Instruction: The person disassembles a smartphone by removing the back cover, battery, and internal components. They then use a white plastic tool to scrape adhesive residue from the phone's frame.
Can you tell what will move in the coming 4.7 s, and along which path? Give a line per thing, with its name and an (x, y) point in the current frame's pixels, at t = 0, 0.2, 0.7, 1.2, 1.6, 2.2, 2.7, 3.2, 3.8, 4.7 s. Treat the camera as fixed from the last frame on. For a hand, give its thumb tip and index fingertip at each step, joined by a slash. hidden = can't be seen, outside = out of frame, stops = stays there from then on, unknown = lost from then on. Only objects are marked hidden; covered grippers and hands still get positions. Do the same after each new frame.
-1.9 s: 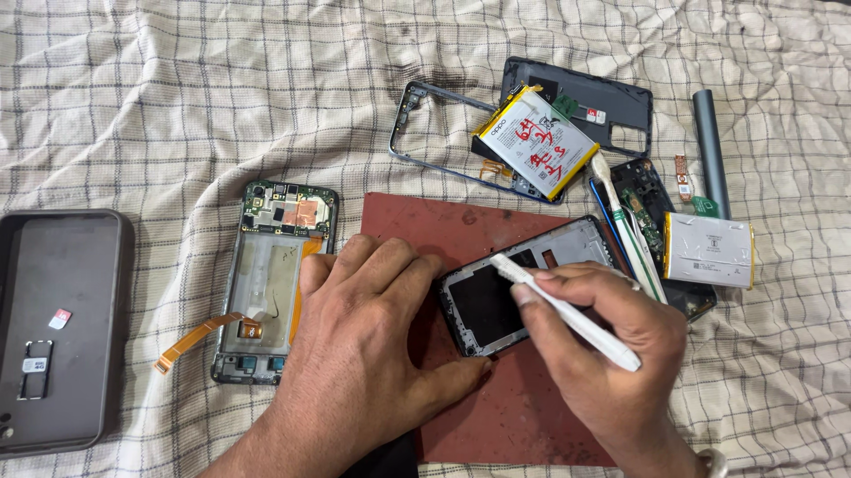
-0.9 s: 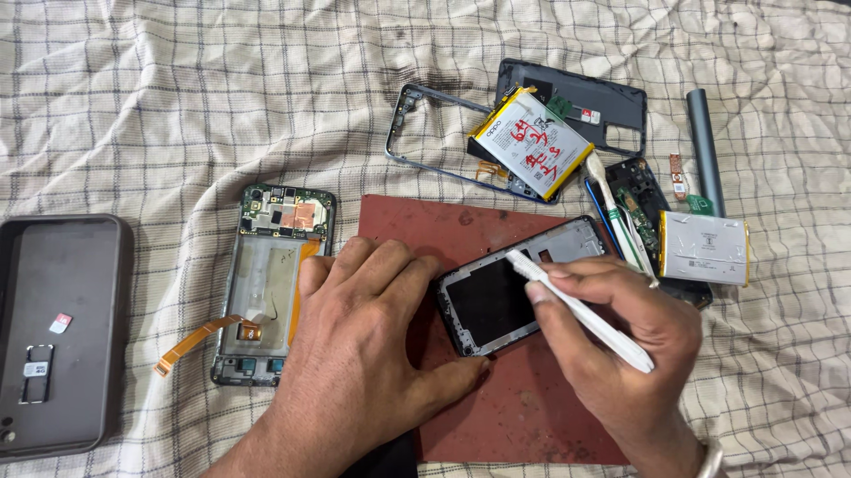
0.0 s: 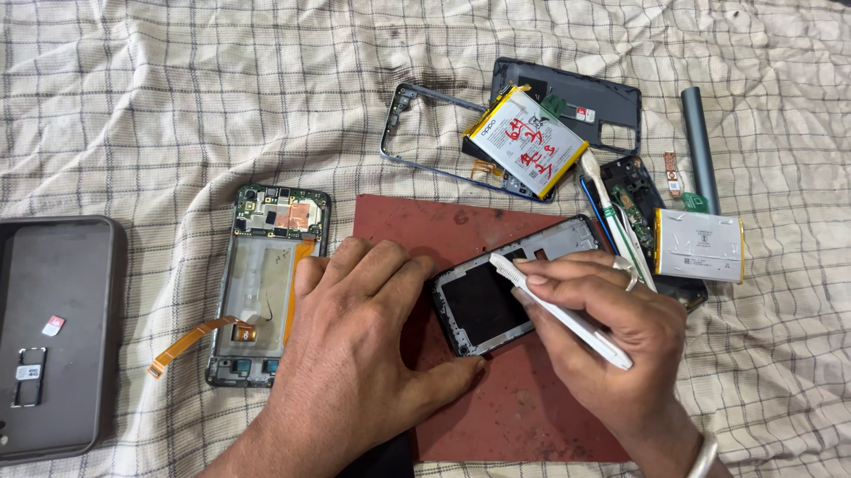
white plastic scraping tool: (561, 312) (587, 298) (567, 313) (558, 319) (553, 319) (619, 287) (570, 230) (562, 227) (555, 228) (549, 227)
right hand: (529, 294)/(540, 288) (549, 280)/(563, 279) (537, 289)/(550, 289) (530, 298)/(533, 292) (523, 301)/(529, 295) (580, 263)/(597, 256) (527, 234)/(531, 214) (511, 243)/(523, 209) stops

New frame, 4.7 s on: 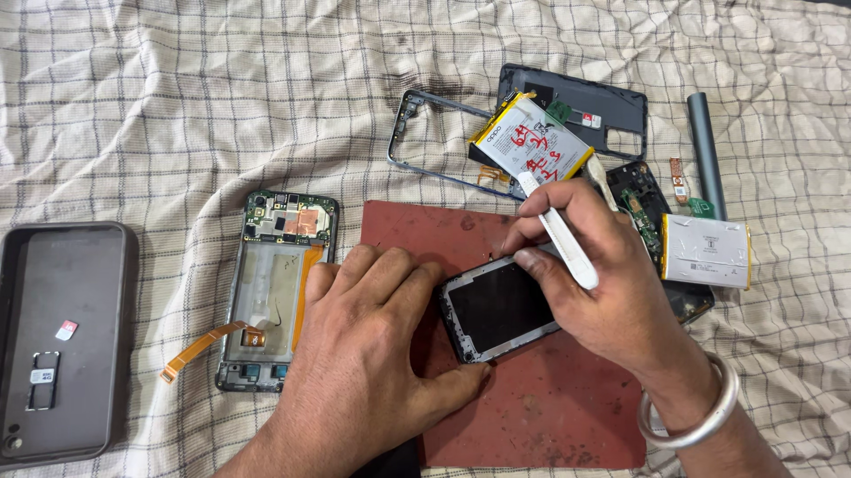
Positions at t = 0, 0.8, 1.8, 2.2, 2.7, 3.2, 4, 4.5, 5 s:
white plastic scraping tool: (557, 231) (552, 225) (629, 247) (656, 286) (676, 307) (651, 311) (657, 281) (672, 274) (672, 282)
gray phone midframe with black patch: (525, 293) (525, 294) (552, 277) (553, 289) (552, 292) (549, 293) (551, 287) (555, 288) (560, 288)
left hand: (473, 382)/(441, 274) (472, 379)/(441, 273) (474, 334)/(472, 243) (504, 292)/(513, 265) (506, 304)/(516, 282) (511, 300)/(515, 283) (536, 285)/(542, 258) (543, 285)/(545, 262) (544, 287)/(546, 266)
right hand: (520, 251)/(527, 214) (515, 254)/(521, 211) (561, 250)/(597, 217) (572, 279)/(625, 251) (585, 284)/(649, 259) (575, 284)/(632, 269) (577, 275)/(643, 240) (578, 281)/(665, 233) (592, 281)/(658, 238)

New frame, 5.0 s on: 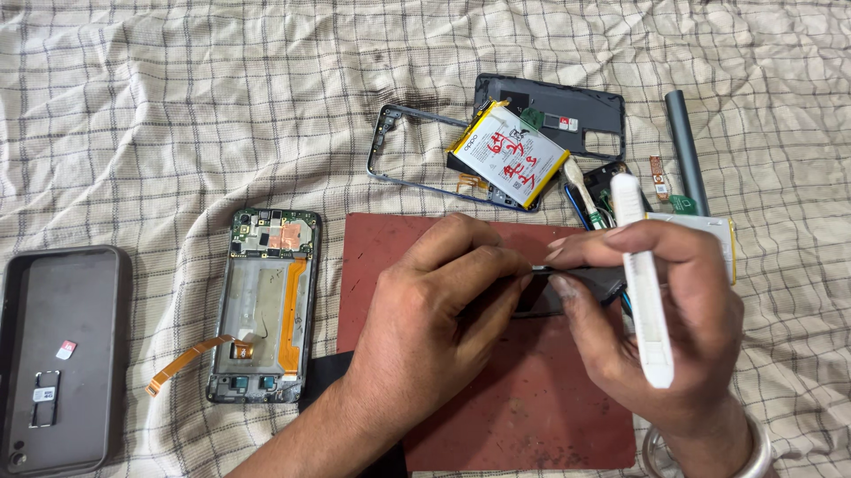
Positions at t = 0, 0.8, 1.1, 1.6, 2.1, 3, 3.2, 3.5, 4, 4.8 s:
white plastic scraping tool: (642, 280) (637, 287) (636, 291) (633, 290) (624, 300) (640, 293) (642, 292) (635, 284) (652, 264) (648, 258)
gray phone midframe with black patch: (535, 291) (531, 299) (531, 299) (531, 299) (531, 298) (533, 301) (533, 301) (534, 307) (540, 337) (546, 349)
left hand: (518, 290)/(519, 269) (521, 298)/(516, 274) (519, 297)/(516, 280) (519, 297)/(512, 280) (515, 291)/(512, 279) (512, 297)/(514, 280) (509, 299)/(512, 281) (520, 293)/(521, 278) (505, 296)/(516, 285) (515, 303)/(532, 293)
right hand: (568, 282)/(625, 238) (551, 285)/(600, 241) (554, 287)/(605, 246) (549, 281)/(599, 244) (550, 284)/(595, 253) (555, 285)/(610, 247) (556, 286)/(612, 245) (559, 281)/(608, 239) (570, 291)/(602, 224) (564, 306)/(589, 230)

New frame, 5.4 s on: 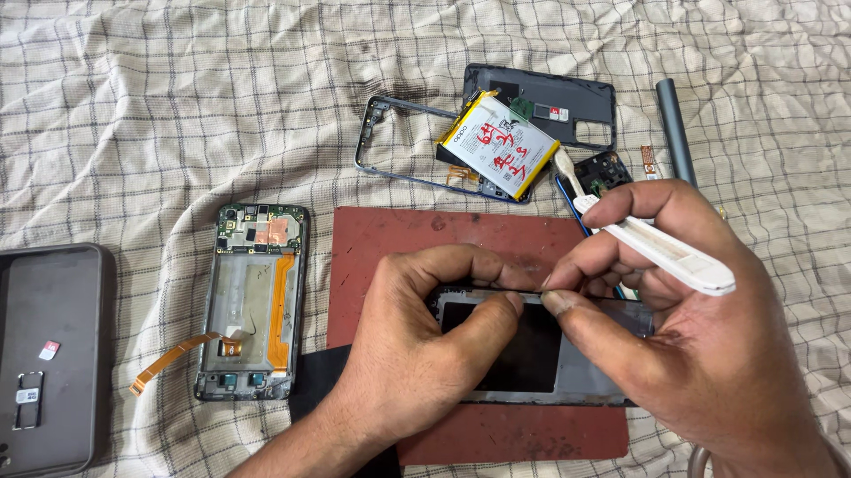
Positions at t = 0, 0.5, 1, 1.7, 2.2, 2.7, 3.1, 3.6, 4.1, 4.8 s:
white plastic scraping tool: (654, 246) (654, 257) (692, 267) (674, 288) (676, 274) (652, 267) (658, 262) (650, 261) (662, 267) (661, 281)
gray phone midframe with black patch: (541, 347) (541, 347) (546, 351) (545, 352) (539, 352) (541, 354) (542, 359) (543, 358) (547, 362) (551, 373)
left hand: (511, 303)/(523, 297) (508, 302)/(527, 295) (505, 300)/(520, 297) (504, 299)/(519, 296) (501, 299)/(516, 299) (506, 303)/(525, 297) (507, 312)/(524, 305) (507, 310)/(522, 303) (511, 316)/(522, 312) (508, 333)/(529, 325)
right hand: (567, 303)/(594, 225) (572, 303)/(599, 228) (599, 296)/(628, 231) (591, 302)/(623, 240) (587, 296)/(629, 235) (575, 298)/(590, 250) (574, 303)/(593, 255) (595, 299)/(590, 247) (591, 318)/(600, 255) (592, 330)/(608, 284)

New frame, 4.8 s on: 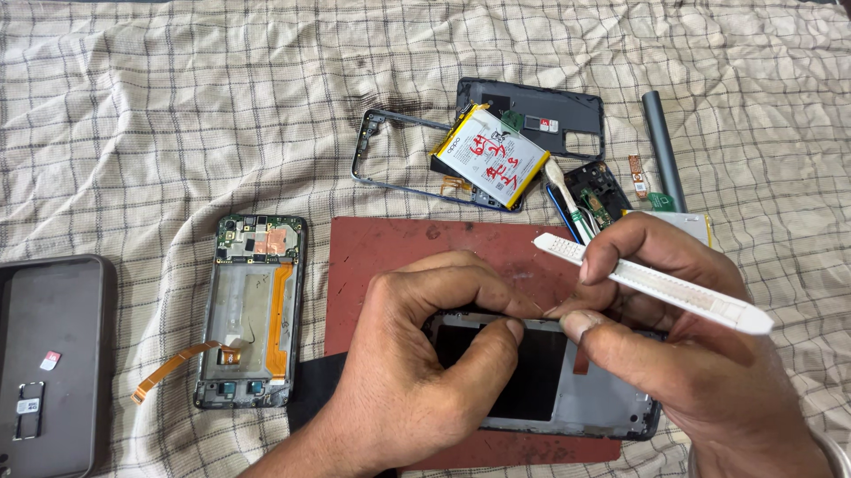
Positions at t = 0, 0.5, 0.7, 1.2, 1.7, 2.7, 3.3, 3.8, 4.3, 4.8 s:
white plastic scraping tool: (652, 283) (649, 277) (651, 273) (684, 277) (674, 289) (655, 297) (663, 284) (712, 265) (777, 300) (767, 308)
gray phone midframe with black patch: (545, 374) (544, 369) (544, 371) (547, 368) (544, 370) (545, 372) (543, 366) (547, 288) (575, 316) (572, 317)
left hand: (503, 335)/(523, 327) (501, 327)/(521, 320) (500, 331)/(523, 323) (503, 322)/(514, 321) (502, 314)/(519, 317) (504, 318)/(526, 317) (506, 313)/(520, 306) (494, 284)/(494, 225) (509, 329)/(507, 276) (517, 328)/(523, 272)
right hand: (586, 332)/(600, 286) (580, 317)/(590, 261) (580, 325)/(590, 263) (597, 312)/(624, 237) (584, 320)/(616, 258) (582, 320)/(606, 274) (598, 310)/(609, 256) (616, 295)/(649, 234) (654, 311)/(717, 289) (654, 318)/(709, 298)

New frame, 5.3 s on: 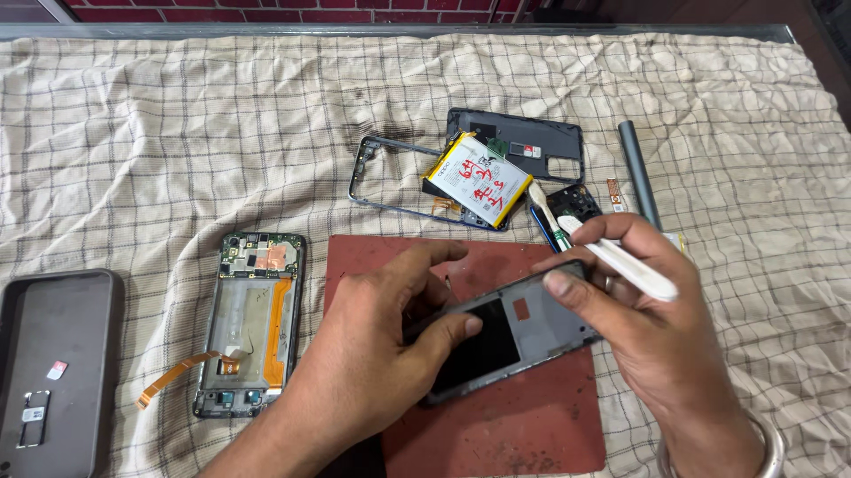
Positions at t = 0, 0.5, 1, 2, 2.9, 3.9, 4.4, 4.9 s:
white plastic scraping tool: (621, 260) (655, 289) (549, 354) (538, 340) (535, 338) (526, 342) (534, 341) (535, 339)
gray phone midframe with black patch: (503, 332) (478, 337) (463, 339) (461, 325) stops
left hand: (467, 327)/(462, 264) (461, 339)/(447, 282) (466, 410)/(426, 325) (428, 391)/(413, 291) stops
right hand: (559, 280)/(572, 239) (641, 276)/(598, 245) (520, 339)/(519, 318) (512, 330)/(511, 306) (514, 324)/(515, 310) (505, 329)/(506, 316) (512, 329)/(514, 316) (516, 324)/(518, 307)

